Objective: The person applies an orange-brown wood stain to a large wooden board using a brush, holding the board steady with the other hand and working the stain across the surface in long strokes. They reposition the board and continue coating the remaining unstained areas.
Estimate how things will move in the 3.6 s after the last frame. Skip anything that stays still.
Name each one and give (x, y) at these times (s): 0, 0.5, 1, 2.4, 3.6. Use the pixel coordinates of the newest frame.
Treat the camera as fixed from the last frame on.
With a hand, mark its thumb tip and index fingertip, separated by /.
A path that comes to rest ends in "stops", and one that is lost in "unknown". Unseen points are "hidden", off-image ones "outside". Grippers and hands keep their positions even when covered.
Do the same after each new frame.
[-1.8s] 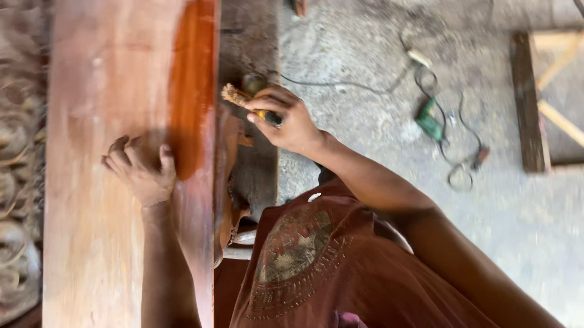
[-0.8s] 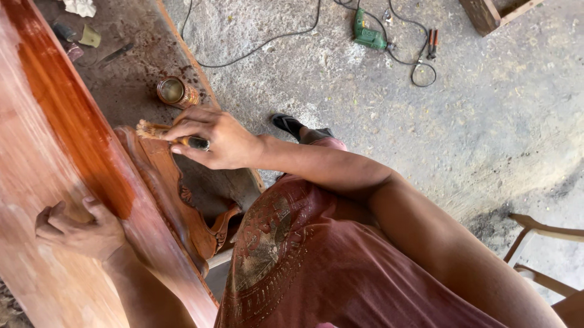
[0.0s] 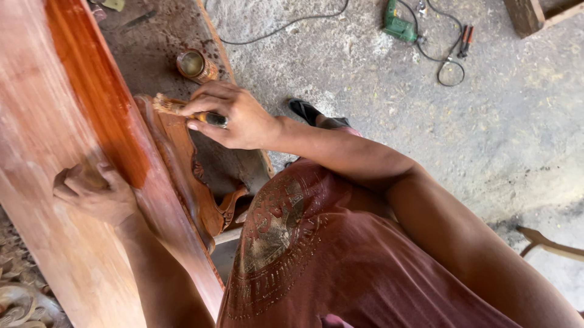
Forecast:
paintbrush with yellow and black handle: (190, 112) (184, 114) (175, 126) outside outside
left hand: (100, 169)/(84, 172) (98, 167)/(82, 172) (102, 169)/(87, 168) (81, 190)/(68, 199) (74, 200)/(62, 224)
right hand: (191, 129)/(184, 114) (186, 131)/(178, 117) (178, 140)/(169, 127) outside (22, 4)/(18, 2)

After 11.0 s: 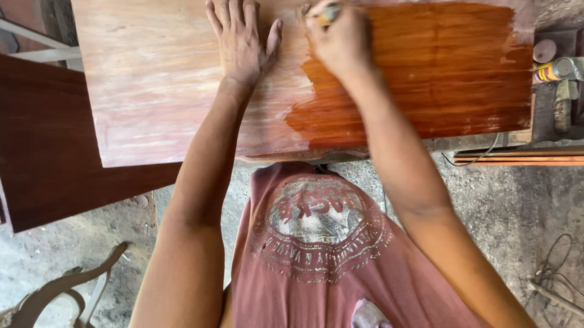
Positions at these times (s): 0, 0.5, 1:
right hand: (336, 11)/(343, 11) (317, 5)/(320, 4) unknown

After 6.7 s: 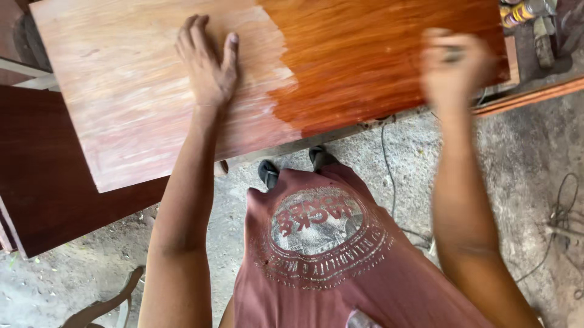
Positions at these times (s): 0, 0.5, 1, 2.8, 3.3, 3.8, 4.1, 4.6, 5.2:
paintbrush with yellow and black handle: (447, 53) hidden hidden (245, 137) (273, 122) (39, 217) (230, 167) (196, 167) (160, 167)
left hand: (233, 34)/(204, 14) (217, 44)/(183, 32) (208, 41)/(173, 33) (249, 138)/(246, 136) (263, 133)/(259, 124) (56, 200)/(58, 196) (244, 180)/(222, 158) (116, 189)/(97, 178) (103, 203)/(111, 190)
right hand: (428, 45)/(433, 45) outside outside (352, 92)/(347, 78) (345, 90)/(340, 78) (338, 123)/(335, 110) (251, 173)/(239, 157) (239, 122)/(237, 120) (149, 171)/(154, 164)

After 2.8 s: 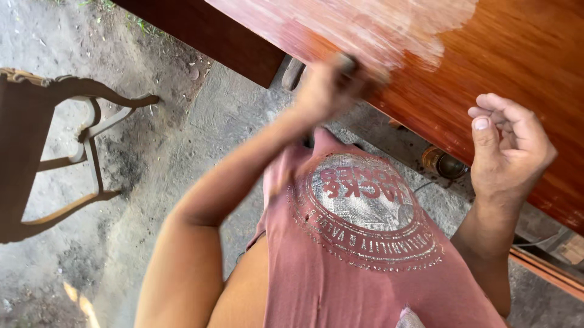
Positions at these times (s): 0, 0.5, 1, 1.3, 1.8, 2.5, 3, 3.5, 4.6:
paintbrush with yellow and black handle: (351, 71) (386, 81) outside (324, 77) (298, 52) (269, 26) (269, 43) (440, 91) hidden
left hand: (353, 75)/(352, 71) (367, 82)/(375, 72) outside (322, 99)/(328, 63) (221, 10)/outside (200, 13)/(213, 10) (217, 1)/(230, 3) outside/(231, 3) (214, 10)/(228, 6)
right hand: (481, 119)/(492, 103) (474, 112)/(482, 99) (436, 133)/(449, 120) (328, 102)/(337, 79) (363, 52)/(365, 48) (258, 21)/(267, 19) (271, 46)/(277, 47) (434, 84)/(430, 83) unknown

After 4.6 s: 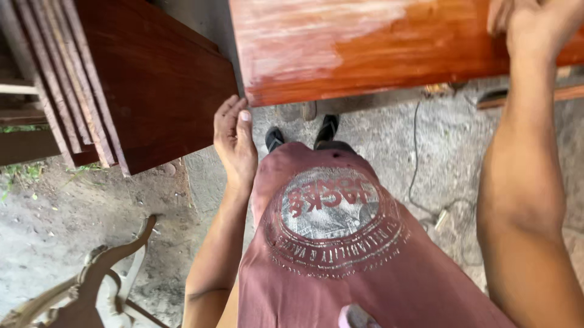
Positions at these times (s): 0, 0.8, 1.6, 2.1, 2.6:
paintbrush with yellow and black handle: hidden (269, 21) (347, 73) (354, 58) (409, 51)
left hand: (243, 113)/(244, 101) (231, 120)/(231, 109) (232, 122)/(232, 113) (246, 109)/(237, 96) (386, 111)/(381, 113)

